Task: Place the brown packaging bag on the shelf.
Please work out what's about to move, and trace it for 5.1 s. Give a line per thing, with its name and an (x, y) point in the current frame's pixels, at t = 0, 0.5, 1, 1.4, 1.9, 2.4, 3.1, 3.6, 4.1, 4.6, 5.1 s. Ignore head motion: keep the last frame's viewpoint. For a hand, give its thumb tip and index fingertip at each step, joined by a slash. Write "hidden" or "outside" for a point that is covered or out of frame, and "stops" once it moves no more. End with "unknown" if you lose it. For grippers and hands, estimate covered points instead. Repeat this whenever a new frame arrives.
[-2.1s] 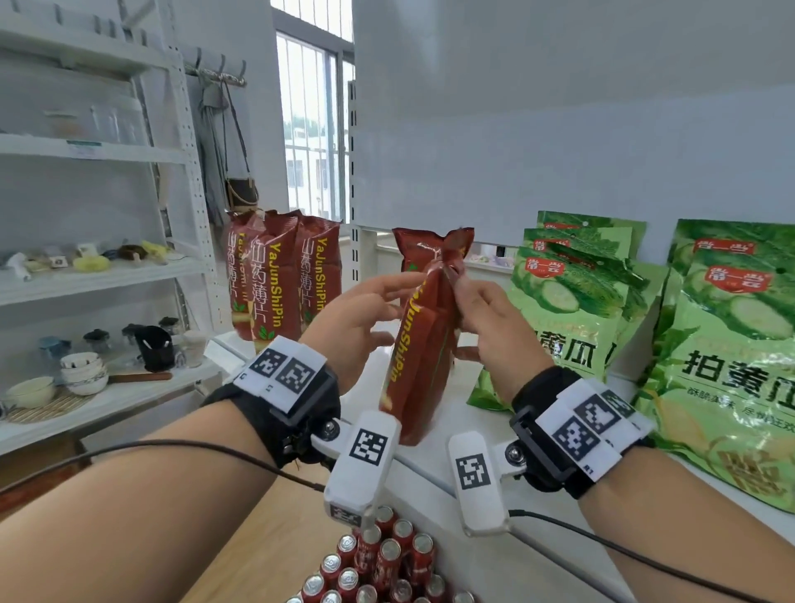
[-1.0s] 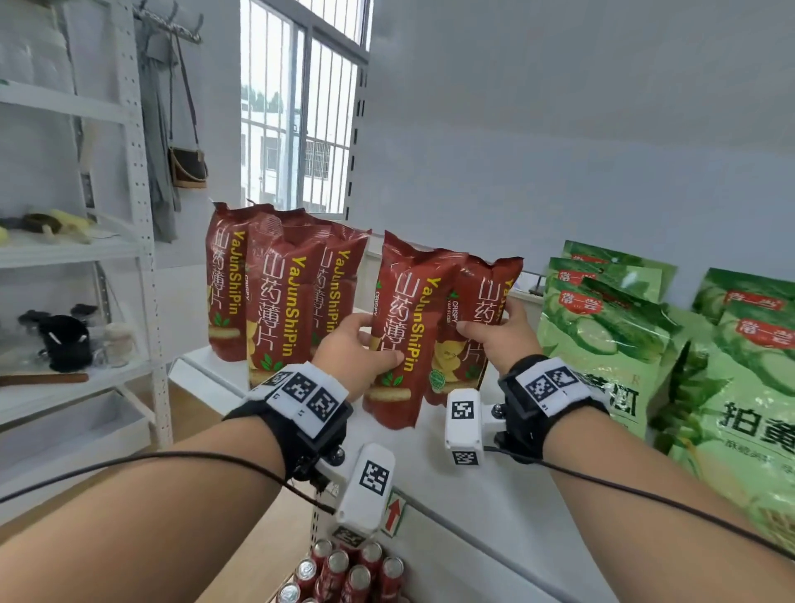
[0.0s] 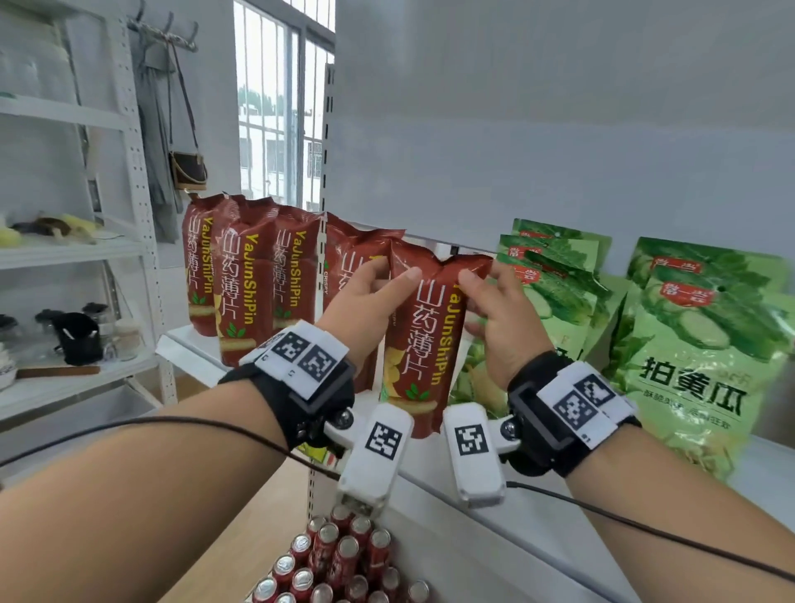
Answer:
brown yam chips bag: (426, 336) (459, 348) (481, 329) (489, 332) (489, 318) (496, 304) (504, 324) (492, 346) (478, 352) (432, 357) (331, 317)
left hand: (414, 269)/(399, 260) (455, 267)/(441, 258) (461, 314)/(451, 314) (477, 330)/(457, 321) (463, 305)/(445, 313) (469, 315)/(470, 329) (486, 350)/(494, 333) (500, 303)/(505, 292) (487, 328)/(497, 304) (368, 271)/(428, 301) (257, 276)/(297, 297)
right hand: (456, 273)/(461, 265) (464, 316)/(478, 293) (492, 337)/(504, 328) (519, 318)/(492, 329) (492, 378)/(507, 308) (496, 350)/(514, 313) (517, 333)/(524, 314) (518, 328)/(530, 329) (535, 308)/(552, 329) (413, 348)/(445, 298) (320, 306)/(346, 263)

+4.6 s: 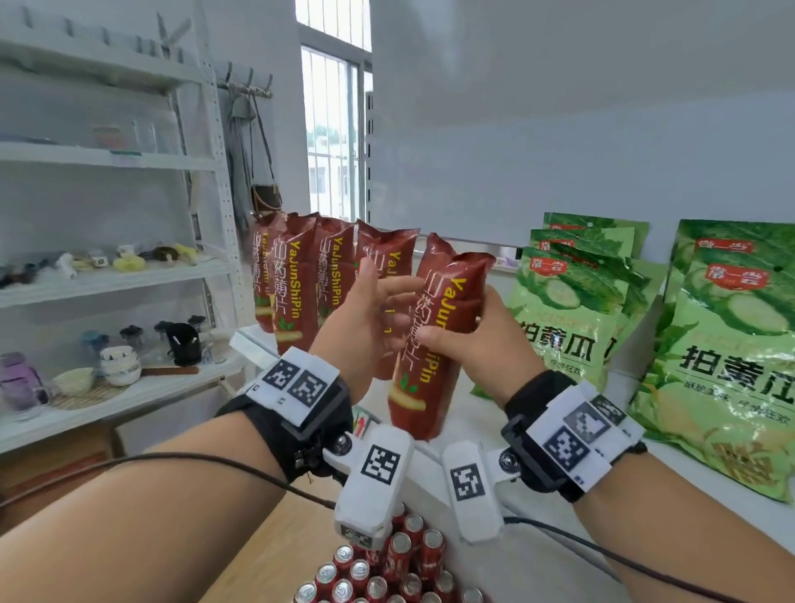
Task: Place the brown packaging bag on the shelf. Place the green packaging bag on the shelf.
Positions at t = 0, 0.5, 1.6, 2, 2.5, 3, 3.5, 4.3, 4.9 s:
brown yam chips bag: (437, 338) (353, 307) (348, 304) (344, 306) (374, 336) stops
green cucumber snack bag: (556, 326) (556, 326) (556, 326) (556, 326) (556, 326) (556, 326) (556, 320) (561, 295) (568, 285)
left hand: (366, 259)/(427, 285) (290, 272)/(323, 289) (340, 346)/(322, 315) (347, 353)/(318, 319) (390, 316)/(384, 331) (500, 348)/(493, 339) (509, 346)/(511, 344) (539, 373)/(540, 325) (535, 378)/(544, 331)
right hand: (416, 328)/(449, 285) (344, 297)/(368, 260) (370, 327)/(387, 303) (391, 327)/(425, 305) (505, 318)/(529, 300) (586, 360)/(595, 360) (578, 347)/(589, 353) (569, 378)/(581, 353) (576, 379)/(586, 359)

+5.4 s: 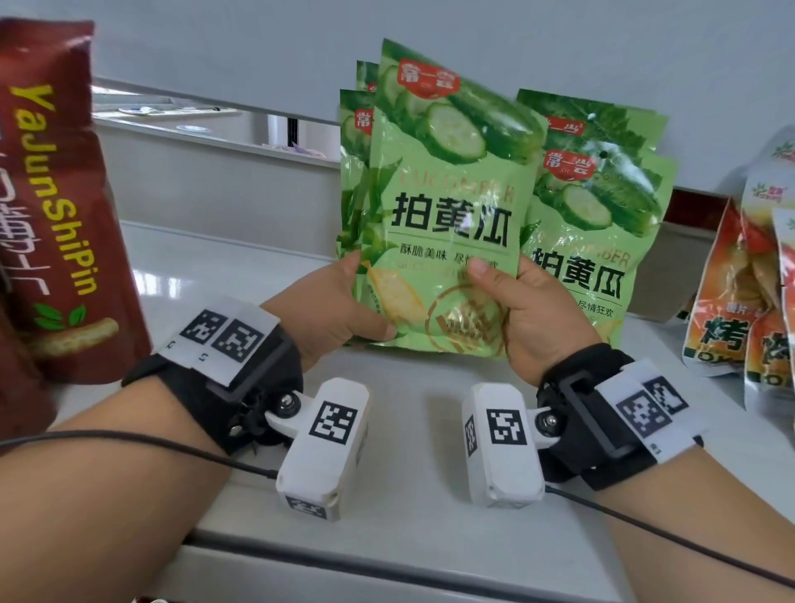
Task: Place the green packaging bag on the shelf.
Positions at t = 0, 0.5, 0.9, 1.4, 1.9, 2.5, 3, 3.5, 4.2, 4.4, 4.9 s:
green cucumber snack bag: (447, 211) (425, 254) (427, 276) (399, 260) (524, 223) (509, 247) (471, 265) (616, 286) (647, 313) stops
green cucumber snack bag: (356, 162) (356, 162) (356, 162) (356, 162) (356, 162) (356, 162) (356, 162) (356, 162) (356, 162) (430, 241) (367, 195)
left hand: (400, 336)/(394, 263) (383, 236)/(410, 257) (369, 235)/(397, 239) (327, 196)/(353, 203) (446, 112)/(523, 184) (442, 182)/(448, 183) (387, 224)/(421, 207) (433, 251)/(422, 225) (366, 316)/(350, 296) (364, 288)/(358, 268) (332, 243)/(344, 247)
right hand: (469, 269)/(463, 255) (468, 261)/(460, 256) (483, 237)/(481, 240) (480, 249)/(486, 248) (520, 176)/(528, 159) (553, 238)/(537, 225) (507, 248)/(507, 240) (669, 266)/(661, 261) (493, 308)/(491, 289) (447, 314)/(463, 288) (443, 294)/(435, 279)

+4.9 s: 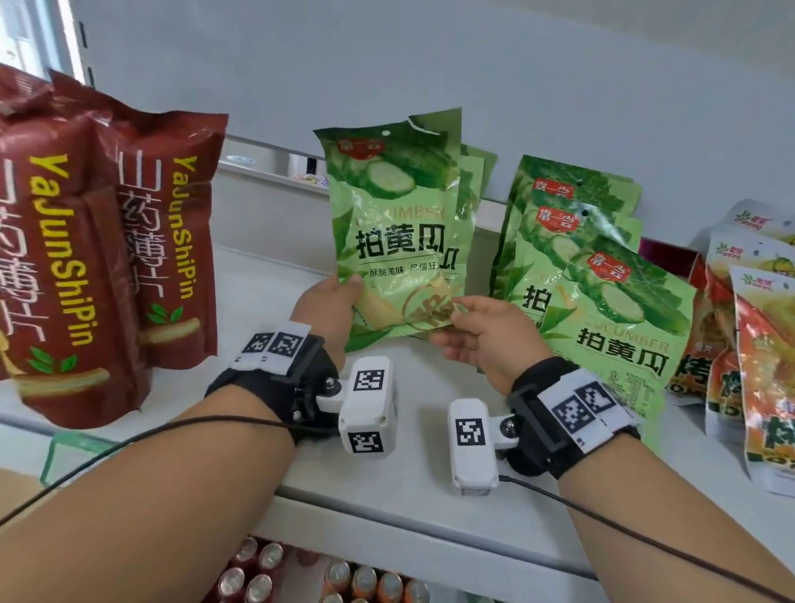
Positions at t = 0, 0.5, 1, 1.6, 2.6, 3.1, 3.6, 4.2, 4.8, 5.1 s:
green cucumber snack bag: (397, 236) (384, 222) (414, 236) (424, 289) (455, 294) (448, 270) (408, 282) (391, 285) (421, 298) (493, 315)
left hand: (365, 271)/(373, 274) (344, 265)/(357, 264) (364, 270)/(378, 274) (385, 260)/(397, 271) (410, 247)/(421, 248) (414, 312)/(413, 294) (388, 297)/(395, 284) (340, 232)/(360, 184) (345, 220)/(370, 199) (442, 254)/(447, 249)
right hand: (452, 318)/(446, 305) (461, 306)/(460, 301) (493, 285)/(488, 287) (443, 302)/(440, 294) (502, 264)/(473, 255) (470, 283)/(469, 269) (433, 328)/(421, 314) (446, 331)/(438, 289) (472, 336)/(451, 307) (539, 349)/(532, 324)

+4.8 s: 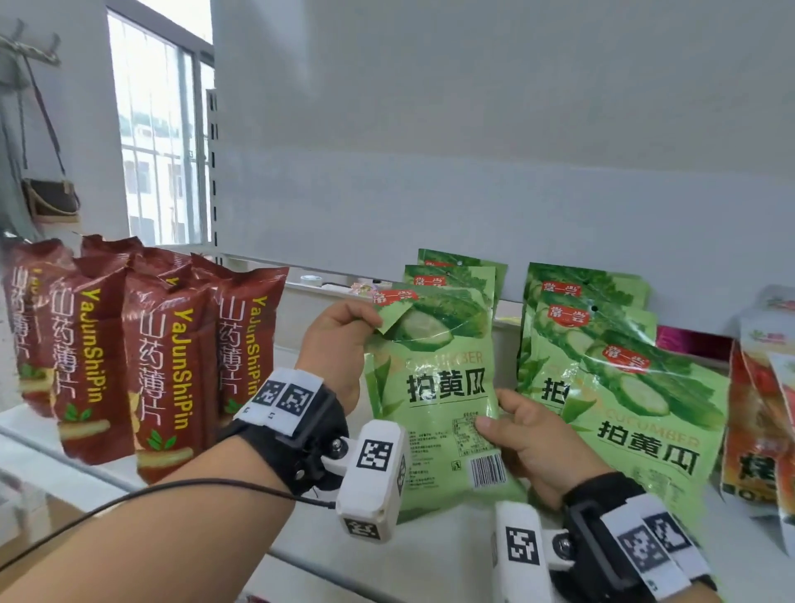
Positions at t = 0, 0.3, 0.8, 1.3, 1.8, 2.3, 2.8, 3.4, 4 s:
green cucumber snack bag: (643, 438) (643, 438) (650, 442) outside hidden hidden hidden hidden hidden
green cucumber snack bag: (437, 392) (505, 407) (526, 416) (724, 522) hidden hidden hidden hidden hidden
left hand: (368, 331)/(379, 318) (448, 354)/(452, 350) (481, 368)/(471, 380) (703, 482)/(701, 498) unknown
right hand: (473, 427)/(460, 400) (539, 441)/(534, 416) (688, 470)/(699, 499) outside unknown

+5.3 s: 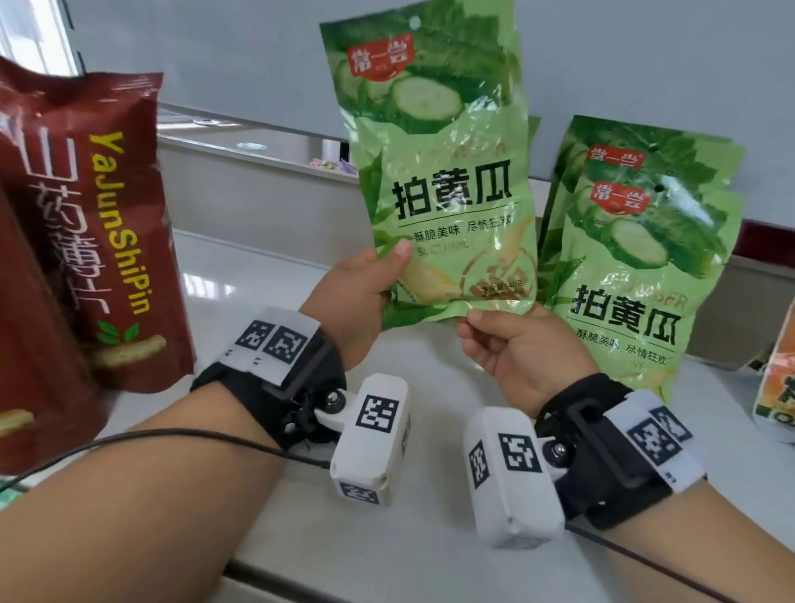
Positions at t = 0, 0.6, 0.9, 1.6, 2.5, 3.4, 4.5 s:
green cucumber snack bag: (441, 174) (439, 197) (486, 233) (461, 276) (443, 276) (472, 244) (461, 224)
left hand: (411, 246)/(427, 251) (382, 248)/(400, 267) (402, 271)/(401, 298) (420, 252)/(431, 246) (379, 208)/(402, 192) (382, 187)/(458, 205) (411, 259)/(423, 249)
right hand: (463, 316)/(474, 302) (459, 317)/(468, 291) (500, 286)/(489, 277) (518, 250)/(498, 242) (510, 238)/(536, 164) (462, 228)/(469, 173) (480, 312)/(477, 286)

